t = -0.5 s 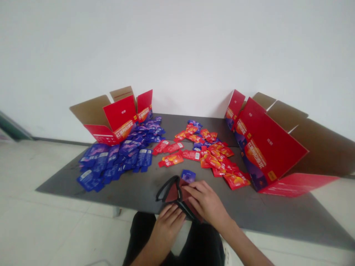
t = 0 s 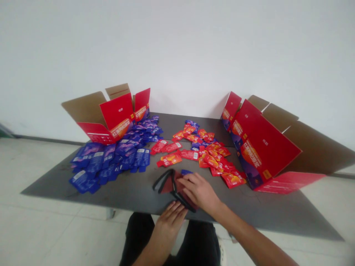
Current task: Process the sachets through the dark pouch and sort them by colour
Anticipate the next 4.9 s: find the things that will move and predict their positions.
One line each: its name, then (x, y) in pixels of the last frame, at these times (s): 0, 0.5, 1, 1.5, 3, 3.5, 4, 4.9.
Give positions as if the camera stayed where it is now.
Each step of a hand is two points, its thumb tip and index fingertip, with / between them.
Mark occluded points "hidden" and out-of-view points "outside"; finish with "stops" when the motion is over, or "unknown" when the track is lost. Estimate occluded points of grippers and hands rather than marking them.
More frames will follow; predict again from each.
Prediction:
dark brown pouch with black trim: (175, 188) (176, 182) (177, 187) (174, 195) (176, 188) (176, 189) (176, 191) (205, 166)
blue sachet: (186, 174) (181, 196) (185, 173) stops
left hand: (182, 217)/(188, 210) (183, 217)/(188, 209) (182, 216)/(189, 209) (182, 216)/(188, 210) (183, 215)/(189, 210) (181, 214)/(188, 209) (183, 215)/(189, 210) (185, 184)/(184, 177)
right hand: (185, 186)/(179, 179) (186, 181)/(180, 174) (186, 183)/(180, 177) (184, 189)/(178, 182) (184, 188)/(178, 182) (184, 187)/(179, 181) (184, 190)/(178, 183) (213, 167)/(211, 160)

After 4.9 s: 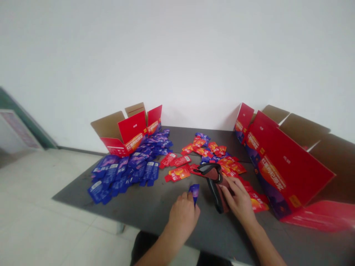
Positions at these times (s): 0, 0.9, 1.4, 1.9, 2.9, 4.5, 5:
dark brown pouch with black trim: (215, 185) (190, 191) (191, 188) (195, 181) (195, 189) (218, 176) (218, 174)
blue sachet: (194, 193) (192, 208) (192, 207) (193, 203) (192, 208) (177, 143) (176, 141)
left hand: (193, 204)/(192, 195) (198, 250)/(197, 232) (198, 249)/(197, 232) (198, 247)/(197, 232) (198, 248)/(196, 232) (180, 141)/(180, 143) (175, 137)/(175, 138)
right hand: (224, 186)/(221, 178) (196, 194)/(192, 187) (197, 193)/(192, 186) (199, 189)/(194, 182) (200, 194)/(195, 185) (229, 183)/(226, 173) (226, 180)/(224, 170)

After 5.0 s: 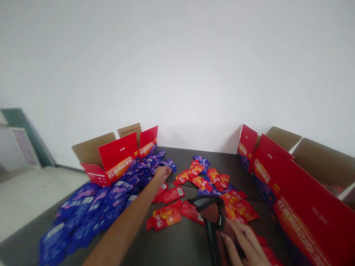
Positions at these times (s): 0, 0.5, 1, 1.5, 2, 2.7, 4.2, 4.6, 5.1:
dark brown pouch with black trim: (215, 225) (201, 259) outside outside outside (219, 256) (190, 253) (190, 251) (192, 251)
blue sachet: (204, 191) (204, 191) (204, 194) (204, 196) (200, 192) outside outside stops
left hand: (168, 161)/(168, 163) (173, 174)/(173, 175) (213, 190)/(210, 189) (209, 190)/(205, 185) (193, 187)/(192, 185) outside outside outside outside
right hand: (228, 239)/(224, 221) (211, 264)/(204, 251) outside outside outside (224, 249)/(218, 236) outside/(190, 248) outside/(191, 250) (198, 262)/(194, 244)

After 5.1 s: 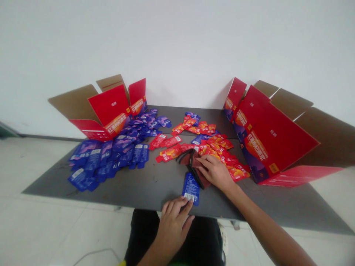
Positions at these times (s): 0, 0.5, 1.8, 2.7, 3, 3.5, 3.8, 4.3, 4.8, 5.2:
dark brown pouch with black trim: (194, 165) (192, 171) (192, 165) (191, 163) (183, 192) (182, 191) (191, 166) (194, 163) (232, 189) (231, 188)
blue sachet: (191, 188) (191, 192) (191, 189) (191, 188) (193, 174) (193, 174) (191, 189) (192, 188) (195, 187) (191, 183)
left hand: (191, 215)/(194, 200) (190, 215)/(194, 202) (191, 215)/(195, 202) (188, 214)/(194, 202) (188, 215)/(193, 207) (188, 215)/(193, 207) (188, 215)/(194, 201) (191, 216)/(194, 202) (202, 182)/(193, 166) (203, 177)/(200, 170)
right hand: (198, 169)/(195, 162) (197, 174)/(194, 166) (196, 170)/(194, 164) (195, 168)/(193, 163) (190, 192)/(184, 184) (190, 194)/(184, 185) (195, 169)/(192, 162) (198, 165)/(196, 160) (238, 189)/(237, 184) (237, 190)/(236, 183)

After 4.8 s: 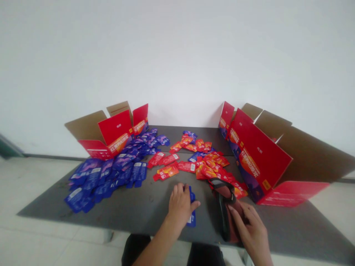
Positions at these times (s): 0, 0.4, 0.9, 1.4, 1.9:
dark brown pouch with black trim: (227, 208) (227, 207) (225, 205) (196, 208) (193, 204)
blue sachet: (191, 208) (187, 203) (200, 206) (187, 212) (186, 212)
left hand: (198, 202)/(189, 184) (199, 196)/(195, 188) (190, 235)/(195, 223) (190, 241)/(195, 225) (191, 240)/(195, 227)
right hand: (233, 208)/(232, 203) (233, 209)/(232, 202) (230, 206)/(230, 201) (203, 208)/(199, 199) (198, 204)/(195, 195)

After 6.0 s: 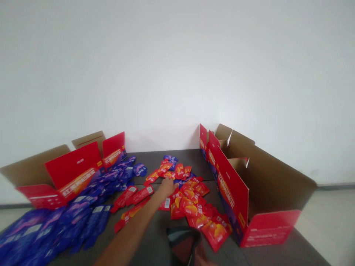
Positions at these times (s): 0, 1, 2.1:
blue sachet: (177, 184) (149, 234) outside
left hand: (178, 179)/(176, 177) (153, 216)/(150, 221) outside

